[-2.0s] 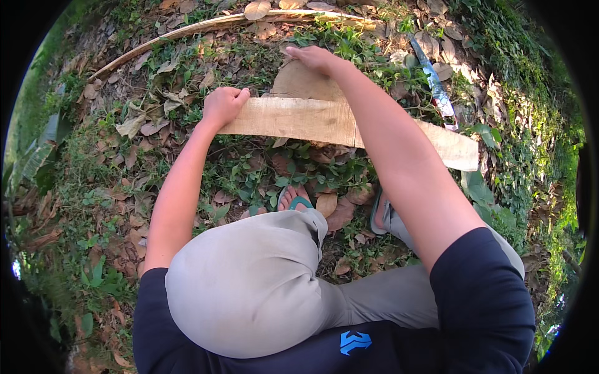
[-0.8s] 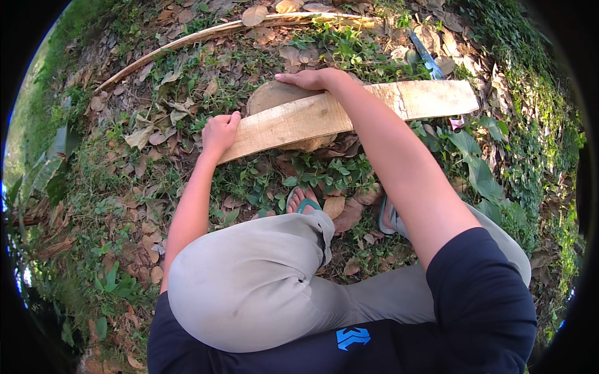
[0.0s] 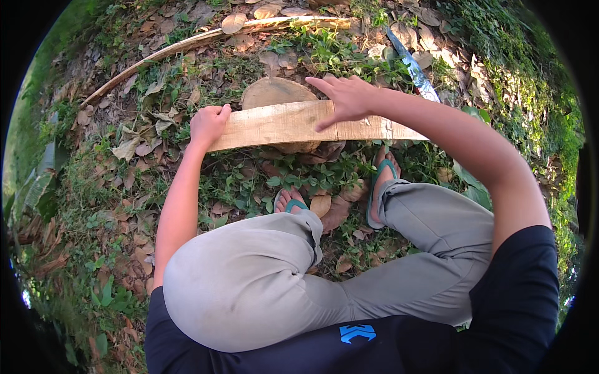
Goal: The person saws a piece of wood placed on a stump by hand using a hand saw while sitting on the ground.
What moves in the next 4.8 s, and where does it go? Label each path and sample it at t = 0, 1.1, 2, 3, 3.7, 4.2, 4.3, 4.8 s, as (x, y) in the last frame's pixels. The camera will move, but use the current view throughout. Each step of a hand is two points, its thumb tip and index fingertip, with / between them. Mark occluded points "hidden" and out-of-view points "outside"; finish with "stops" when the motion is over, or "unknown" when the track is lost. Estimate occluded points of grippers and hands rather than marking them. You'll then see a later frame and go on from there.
wooden plank with bark on one side: (324, 122) (345, 107) (348, 96) (335, 103) (351, 88) (342, 98) (340, 98) (360, 93)
hand saw with red handle: (417, 75) (417, 75) (489, 112) (304, 51) (325, 40) (312, 48) (321, 46) (323, 42)
left hand: (229, 105)/(222, 120) (216, 113)/(214, 115) (230, 107)/(227, 115) (232, 115)/(230, 123) (128, 251)/(123, 238) (127, 246)/(120, 232) (142, 231)/(136, 218) (253, 113)/(255, 100)
right hand: (321, 130)/(312, 78) (450, 114)/(444, 107) (507, 119)/(500, 121) (362, 119)/(351, 86) (365, 108)/(343, 71) (358, 116)/(344, 84) (362, 117)/(350, 87) (362, 101)/(357, 84)

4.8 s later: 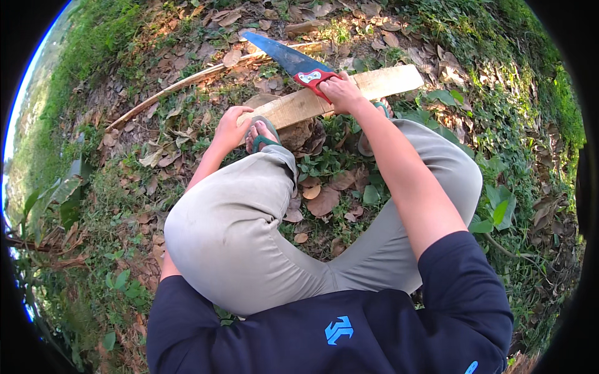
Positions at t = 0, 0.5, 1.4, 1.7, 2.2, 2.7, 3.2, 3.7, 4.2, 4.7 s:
wooden plank with bark on one side: (328, 97) (316, 101) (310, 102) (312, 102) (313, 102) (309, 102) (302, 106) (306, 103) (324, 107) (324, 107)
hand saw with red handle: (295, 65) (348, 92) (336, 117) (332, 118) (330, 124) (320, 86) (320, 93) (327, 113) (319, 107) (319, 106)
left hand: (249, 121)/(250, 112) (296, 125)/(291, 91) (294, 127)/(291, 92) (293, 126)/(290, 93) (293, 127)/(291, 92) (296, 126)/(291, 93) (298, 124)/(290, 92) (295, 121)/(288, 93) (207, 170)/(202, 163) (195, 221)/(192, 216)
right hand: (333, 104)/(326, 92) (348, 118)/(354, 128) (358, 150)/(356, 159) (345, 159)/(350, 162) (349, 168)/(351, 173) (318, 76)/(326, 98) (321, 92)/(327, 107) (340, 149)/(342, 158) (330, 146)/(333, 152) (325, 134)/(328, 138)

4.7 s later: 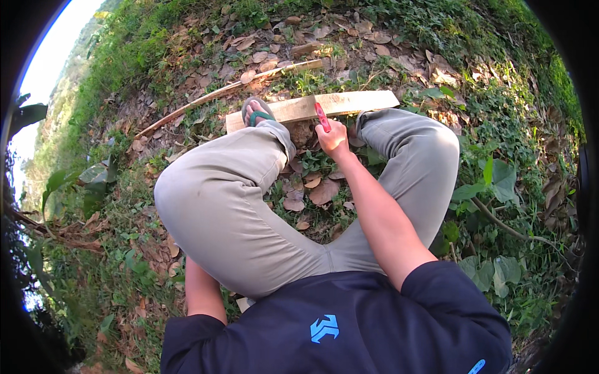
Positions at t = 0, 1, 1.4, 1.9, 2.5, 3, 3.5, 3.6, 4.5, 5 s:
wooden plank with bark on one side: (314, 106) (306, 97) (308, 100) (312, 99) (315, 103) (312, 104) (310, 106) (310, 106) (322, 98) (324, 97)
hand saw with red handle: (317, 107) (311, 98) (309, 94) (309, 100) (309, 101) (309, 94) (312, 103) (313, 104) (319, 115) (322, 108)
left hand: (210, 209)/(208, 206) (294, 108)/(290, 90) (300, 120)/(298, 100) (297, 121)/(299, 96) (295, 126)/(300, 96) (295, 127)/(301, 97) (295, 125)/(301, 97) (296, 124)/(301, 97) (279, 109)/(283, 100) (205, 103)/(211, 95)
right hand: (319, 125)/(324, 130) (329, 117)/(331, 132) (326, 96)/(328, 113) (319, 111)/(327, 128) (319, 111)/(321, 127) (312, 79)/(318, 96) (322, 113)/(324, 127) (325, 121)/(325, 134) (327, 141)/(331, 153) (325, 131)/(325, 143)

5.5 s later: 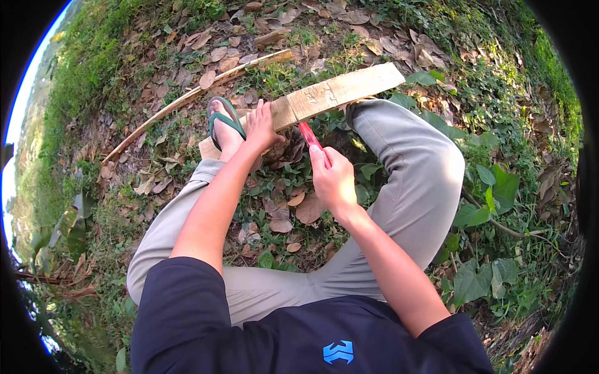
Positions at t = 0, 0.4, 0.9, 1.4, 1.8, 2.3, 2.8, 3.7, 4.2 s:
wooden plank with bark on one side: (301, 104) (292, 106) (292, 105) (290, 107) (292, 105) (290, 101) (286, 98) (286, 98) (279, 97)
hand saw with red handle: (299, 122) (299, 127) (303, 129) (311, 139) (296, 121) (300, 126) (294, 124) stops
left hand: (281, 139)/(265, 101) (278, 133)/(262, 101) (282, 132)/(262, 100) (282, 131)/(262, 101) (283, 132)/(263, 98) (280, 127)/(260, 94) (274, 122)/(257, 96) (274, 131)/(250, 99) (272, 122)/(249, 97)
right hand: (310, 148)/(319, 165) (319, 160)/(323, 176) (324, 159)/(329, 181) (330, 184)/(336, 209) (307, 140)/(315, 164) (311, 145)/(322, 170) (306, 142)/(316, 163) (305, 145)/(318, 168) (316, 149)/(333, 173)

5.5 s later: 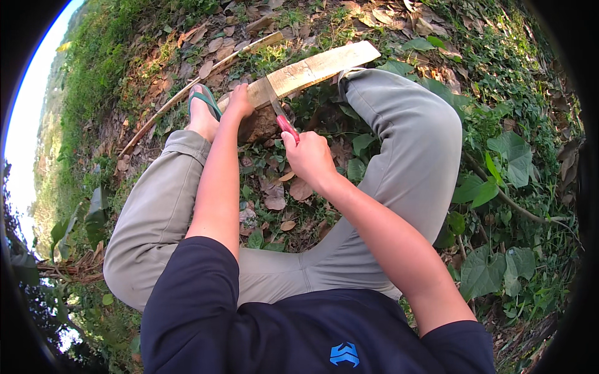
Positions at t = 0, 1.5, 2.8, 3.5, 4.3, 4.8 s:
wooden plank with bark on one side: (288, 79) (285, 73) (291, 88) (281, 94) (284, 96) (279, 92)
hand saw with red handle: (277, 107) (271, 95) (263, 106) (258, 78) (258, 74) (253, 72)
left hand: (253, 107)/(247, 83) (251, 86)/(251, 86) (261, 97)/(257, 90) (262, 96)/(258, 89) (264, 96)/(261, 88) (259, 95)/(253, 86)
right hand: (287, 133)/(296, 148) (290, 113)/(302, 131) (272, 125)/(282, 141) (256, 93)/(266, 103) (259, 81)/(268, 91) (262, 106)/(270, 106)

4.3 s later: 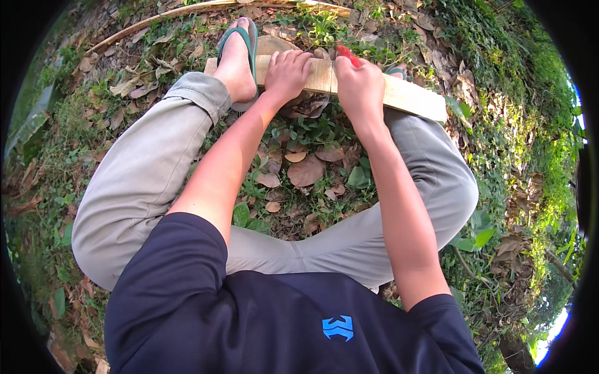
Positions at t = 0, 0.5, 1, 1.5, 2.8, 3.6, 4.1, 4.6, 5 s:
wooden plank with bark on one side: (329, 77) (326, 70) (333, 69) (335, 69) (361, 27) (325, 61) (325, 63) (330, 65) (320, 67)
hand saw with red handle: (339, 49) (345, 47) (500, 76) (446, 123) (443, 122) (443, 122) (443, 122) (443, 122) hidden
left hand: (310, 65)/(310, 54) (304, 60)/(301, 46) (301, 62)/(300, 50) (285, 63)/(281, 50) (278, 51)/(277, 35) (311, 35)/(311, 23) (296, 42)/(295, 32) (305, 59)/(304, 47) (283, 56)/(293, 47)
right hand: (349, 62)/(348, 77) (345, 93)/(351, 97) (489, 105)/(494, 112) (435, 131)/(436, 124) (354, 38)/(354, 16) (341, 75)/(342, 65) (342, 81)/(334, 46) (346, 82)/(333, 48) outside

